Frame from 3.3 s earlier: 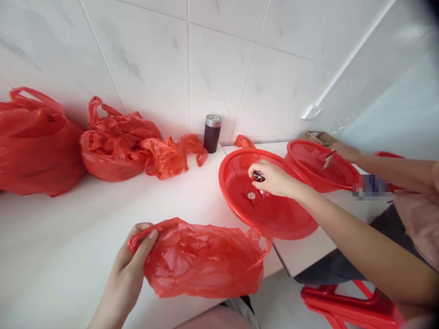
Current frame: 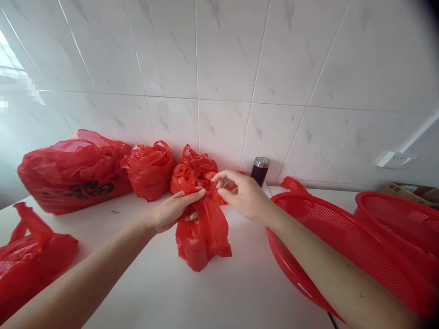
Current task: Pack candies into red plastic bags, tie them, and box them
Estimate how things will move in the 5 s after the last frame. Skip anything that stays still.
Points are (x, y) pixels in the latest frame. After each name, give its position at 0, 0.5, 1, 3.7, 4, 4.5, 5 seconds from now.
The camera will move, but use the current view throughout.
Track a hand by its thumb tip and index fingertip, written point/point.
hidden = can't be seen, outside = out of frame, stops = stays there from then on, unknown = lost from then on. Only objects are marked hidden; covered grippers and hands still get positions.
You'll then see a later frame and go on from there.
red plastic colander basket: (346, 254) (346, 254) (346, 254) (356, 266) (310, 201) stops
red plastic bag: (202, 228) (205, 224) (211, 245) hidden (127, 239) stops
red plastic bag: hidden hidden hidden (232, 236) (245, 261) (276, 273) (285, 276)
empty red plastic bag: hidden hidden hidden (236, 199) (236, 214) (238, 203) (232, 212)
left hand: (207, 190)/(197, 210) (208, 195)/(206, 202) (202, 212)/(210, 211) (224, 228)/(227, 226) (230, 255)/(237, 242) (243, 212)/(242, 190) (244, 258)/(243, 255)
right hand: (221, 190)/(214, 187) (212, 197)/(203, 185) (215, 201)/(208, 202) outside/(438, 315) (276, 262)/(275, 252) (303, 252)/(302, 241) (310, 249)/(301, 241)

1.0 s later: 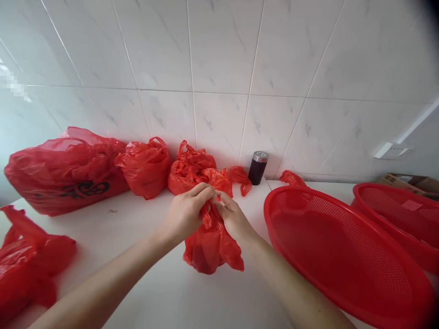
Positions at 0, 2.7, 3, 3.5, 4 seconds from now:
red plastic colander basket: (346, 254) (355, 256) (309, 194) stops
red plastic bag: (211, 242) hidden (125, 239) stops
red plastic bag: hidden (233, 231) (245, 255) (277, 265) (285, 268)
empty red plastic bag: hidden (235, 194) (235, 209) (238, 198) (232, 207)
left hand: (201, 209)/(209, 208) (224, 223)/(227, 221) (231, 249)/(238, 236) (242, 207)/(241, 185) (245, 252)/(244, 249)
right hand: (214, 197)/(207, 198) outside/(433, 299) (276, 255)/(275, 245) (303, 244)/(302, 233) (310, 241)/(301, 233)

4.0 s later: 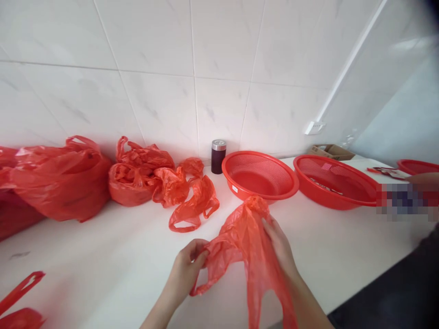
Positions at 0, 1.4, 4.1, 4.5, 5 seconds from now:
red plastic colander basket: (336, 182) (357, 196) (274, 211) stops
red plastic bag: (247, 249) (223, 264) hidden (208, 290) (200, 301)
candy box and wrapped candies: (324, 186) (327, 193) (248, 190) (219, 278) (222, 278)
small wrapped snack packets: hidden hidden hidden (282, 226) (266, 228)
left hand: (210, 247)/(210, 244) (191, 228)/(187, 217) unknown
right hand: (264, 218)/(258, 212) (326, 208)/(325, 201) (239, 184)/(231, 188) (220, 263)/(211, 262) (265, 236)/(263, 228)

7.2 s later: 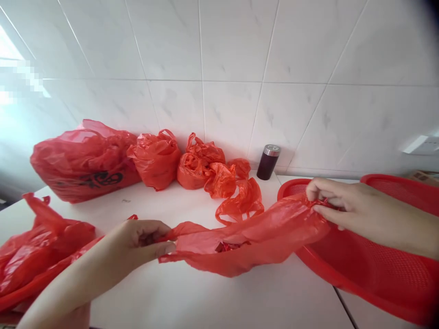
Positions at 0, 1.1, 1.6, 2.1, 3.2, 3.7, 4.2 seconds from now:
red plastic bag: (237, 245) (215, 227) (225, 240) (225, 245) (214, 258) (210, 263) (208, 265)
left hand: (176, 244)/(173, 249) (226, 181)/(224, 199) (218, 231)/(227, 234) (222, 219)/(231, 211) (208, 255)/(209, 250) (199, 255)/(206, 250) (195, 258)/(201, 253)
right hand: (320, 205)/(322, 208) (229, 184)/(230, 185) (246, 209)/(233, 199) (234, 214)/(230, 219) (220, 249)/(221, 243) (222, 248)/(227, 249) (231, 247)/(224, 244)

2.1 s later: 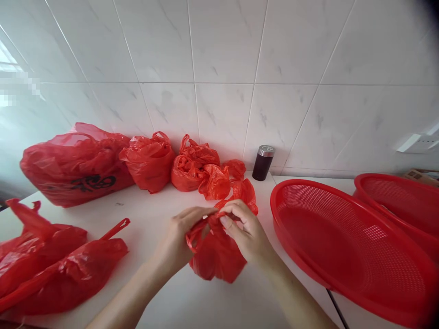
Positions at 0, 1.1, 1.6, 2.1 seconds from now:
red plastic bag: (216, 249) (203, 264) (201, 269) (199, 268)
left hand: (209, 223)/(219, 215) (198, 258)/(200, 254) (190, 259)/(197, 253) (187, 262)/(193, 257)
right hand: (220, 218)/(216, 223) (211, 253)/(213, 246) (213, 252)/(218, 252) (223, 250)/(216, 247)

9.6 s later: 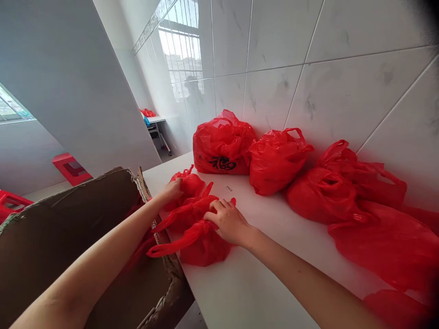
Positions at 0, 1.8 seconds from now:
filled red plastic bag: (188, 186) (129, 224)
left hand: (191, 192)/(189, 182) (138, 202)/(138, 200)
right hand: (215, 224)/(205, 218) (232, 235)/(234, 220)

